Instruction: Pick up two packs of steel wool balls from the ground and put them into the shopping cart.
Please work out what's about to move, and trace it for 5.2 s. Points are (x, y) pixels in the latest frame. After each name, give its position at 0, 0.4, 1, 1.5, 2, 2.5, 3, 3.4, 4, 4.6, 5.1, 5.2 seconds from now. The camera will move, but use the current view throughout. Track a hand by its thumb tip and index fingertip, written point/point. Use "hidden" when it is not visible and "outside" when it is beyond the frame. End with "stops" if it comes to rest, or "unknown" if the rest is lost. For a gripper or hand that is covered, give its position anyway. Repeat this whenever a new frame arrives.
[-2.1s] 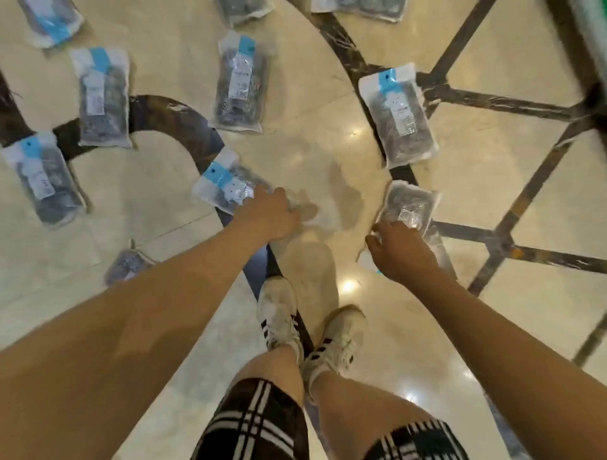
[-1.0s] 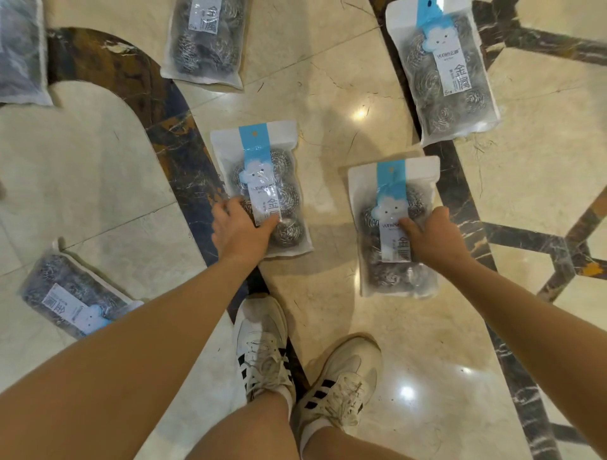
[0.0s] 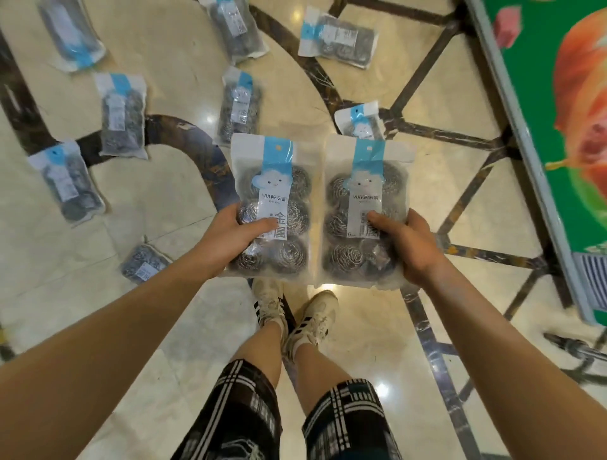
pack of steel wool balls: (272, 207) (229, 194) outside outside outside outside outside outside outside outside stops
pack of steel wool balls: (365, 212) (527, 191) hidden hidden hidden hidden outside outside outside outside stops
left hand: (275, 223)/(273, 210) (143, 213)/(163, 189) unknown
right hand: (368, 221)/(369, 212) outside/(563, 156) unknown

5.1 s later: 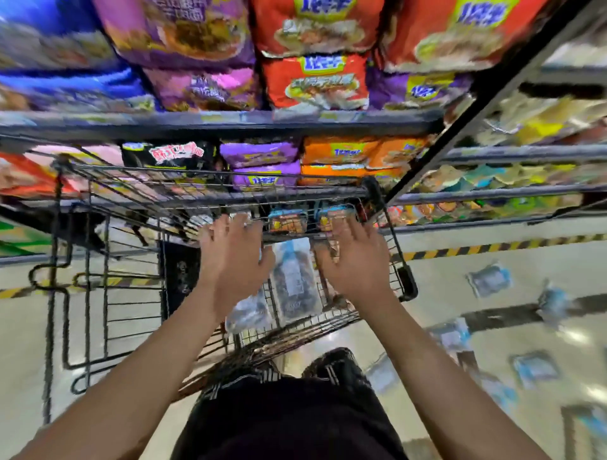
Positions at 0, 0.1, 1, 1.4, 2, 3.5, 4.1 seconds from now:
pack of steel wool balls: (450, 336) (450, 336) (450, 336) (450, 336) (450, 336) (423, 340) (414, 359)
pack of steel wool balls: (381, 373) (381, 373) (381, 373) (381, 373) (381, 373) (399, 386) (427, 410)
left hand: (267, 248)/(253, 235) (295, 252)/(279, 237) outside outside/(606, 444) (543, 413)/(541, 390) (416, 348)/(416, 330) (407, 367)/(408, 360)
right hand: (321, 243)/(336, 225) (341, 252)/(357, 231) outside outside outside (406, 387)/(414, 397) (429, 412)/(428, 414)

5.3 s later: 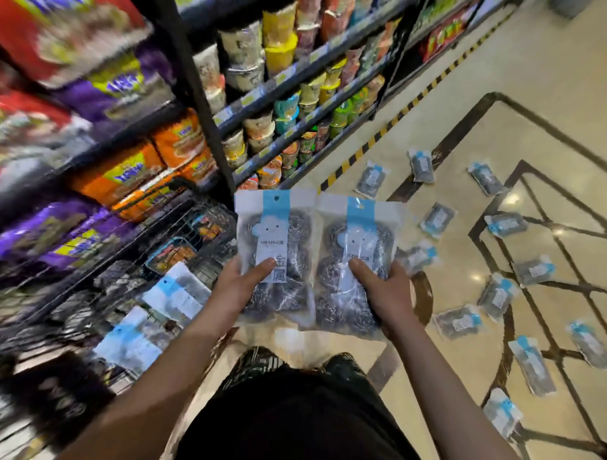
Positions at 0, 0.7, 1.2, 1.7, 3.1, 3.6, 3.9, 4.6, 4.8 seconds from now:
pack of steel wool balls: (275, 256) (123, 304) (175, 299) (173, 301) (174, 290) (174, 290) hidden hidden hidden
pack of steel wool balls: (355, 265) (185, 263) (220, 260) (220, 261) (211, 255) (211, 255) (211, 255) hidden hidden
left hand: (274, 254)/(271, 247) (115, 301)/(117, 307) (176, 292)/(171, 308) (180, 302)/(159, 316) (340, 290)/(327, 259) (495, 358)/(483, 320) (529, 343)/(513, 310) (592, 326)/(590, 307) outside
right hand: (354, 265)/(368, 259) (162, 267)/(174, 259) (208, 263)/(219, 259) (214, 263)/(227, 248) (370, 294)/(389, 261) (514, 391)/(536, 373) (541, 382)/(562, 370) (601, 373)/outside outside

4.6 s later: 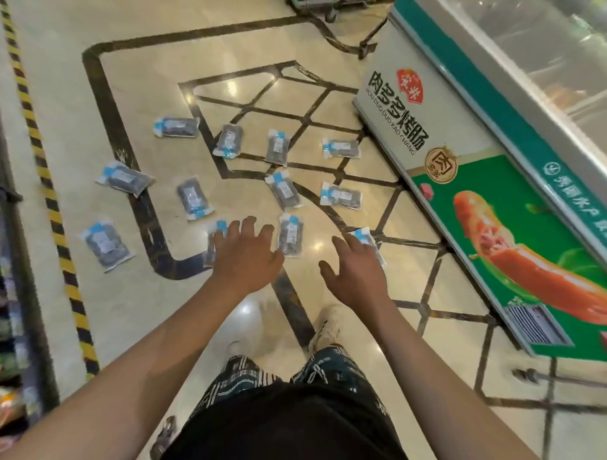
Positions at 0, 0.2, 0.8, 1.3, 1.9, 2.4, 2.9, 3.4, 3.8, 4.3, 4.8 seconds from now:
pack of steel wool balls: (290, 234) (290, 234) (290, 234) (290, 234) (291, 235) (302, 234) (342, 201) (353, 154) (331, 147) (296, 250) outside
pack of steel wool balls: (366, 244) (366, 244) (366, 244) (366, 244) (363, 250) (360, 245) (385, 205) (412, 161) (393, 142) (332, 192) (238, 368)
left hand: (281, 249)/(271, 227) (315, 232)/(304, 211) (382, 199)/(360, 192) (342, 226)/(331, 222) (288, 243)/(282, 238) (307, 242)/(302, 241) (346, 200)/(341, 200) (357, 149)/(352, 149) (339, 140)/(330, 144) (294, 245)/(292, 248) outside
right hand: (320, 266)/(335, 242) (350, 247)/(363, 228) (416, 198)/(417, 194) (373, 225)/(377, 219) (362, 255)/(372, 245) (358, 250)/(362, 246) (384, 210)/(389, 204) (414, 155)/(416, 155) (395, 133)/(394, 135) (330, 185)/(329, 180) (225, 385)/(211, 343)

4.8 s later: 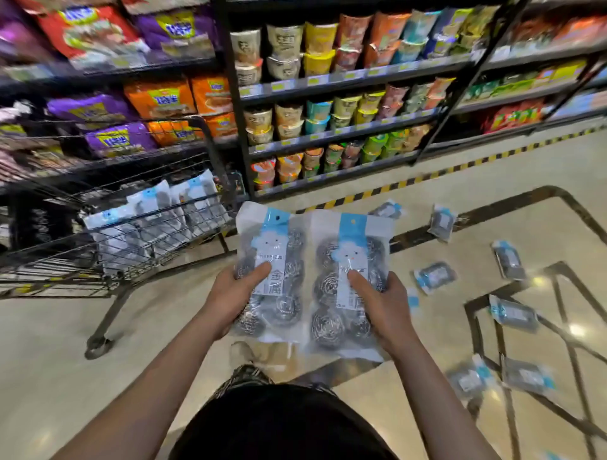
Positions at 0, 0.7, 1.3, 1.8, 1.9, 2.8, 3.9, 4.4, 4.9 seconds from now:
pack of steel wool balls: (270, 272) (117, 192) (91, 176) (107, 220) (110, 227) (79, 195) (79, 195) hidden hidden
pack of steel wool balls: (349, 283) (186, 180) (150, 164) (190, 190) (194, 195) (199, 193) (199, 193) hidden hidden
left hand: (270, 263)/(263, 259) (112, 180)/(118, 196) (91, 171)/(95, 183) (108, 215)/(106, 227) (112, 224)/(102, 237) (62, 175)/(53, 183) (319, 191)/(322, 182) (434, 286)/(442, 279) (537, 356)/(543, 352)
right hand: (348, 268)/(365, 265) (179, 172)/(200, 171) (148, 162)/(158, 161) (183, 189)/(199, 190) (189, 195)/(204, 193) (153, 157)/(175, 159) (345, 208)/(372, 218) (447, 323)/(478, 346) (550, 415)/(561, 457)

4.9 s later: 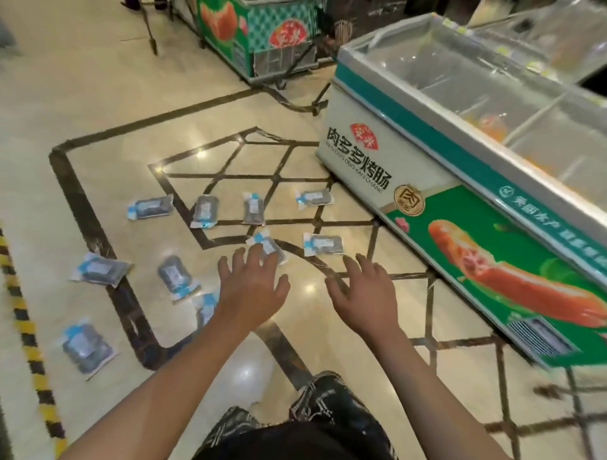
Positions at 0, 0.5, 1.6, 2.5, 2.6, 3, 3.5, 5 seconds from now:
pack of steel wool balls: (267, 247) hidden hidden (263, 255) (264, 253) (276, 225) (286, 171) (396, 156)
pack of steel wool balls: (323, 245) (323, 245) (323, 245) (320, 246) (322, 247) (325, 225) (325, 161) (427, 202)
left hand: (285, 274)/(273, 258) (320, 208)/(308, 203) (300, 165)/(290, 165) (270, 248)/(262, 257) (272, 245)/(266, 253) (278, 220)/(277, 220) (282, 154)/(287, 160) (399, 149)/(400, 144)
right hand: (328, 276)/(344, 262) (350, 208)/(362, 202) (329, 164)/(334, 164) (322, 248)/(326, 237) (321, 249)/(328, 243) (321, 223)/(324, 224) (326, 158)/(327, 156) (436, 193)/(438, 199)

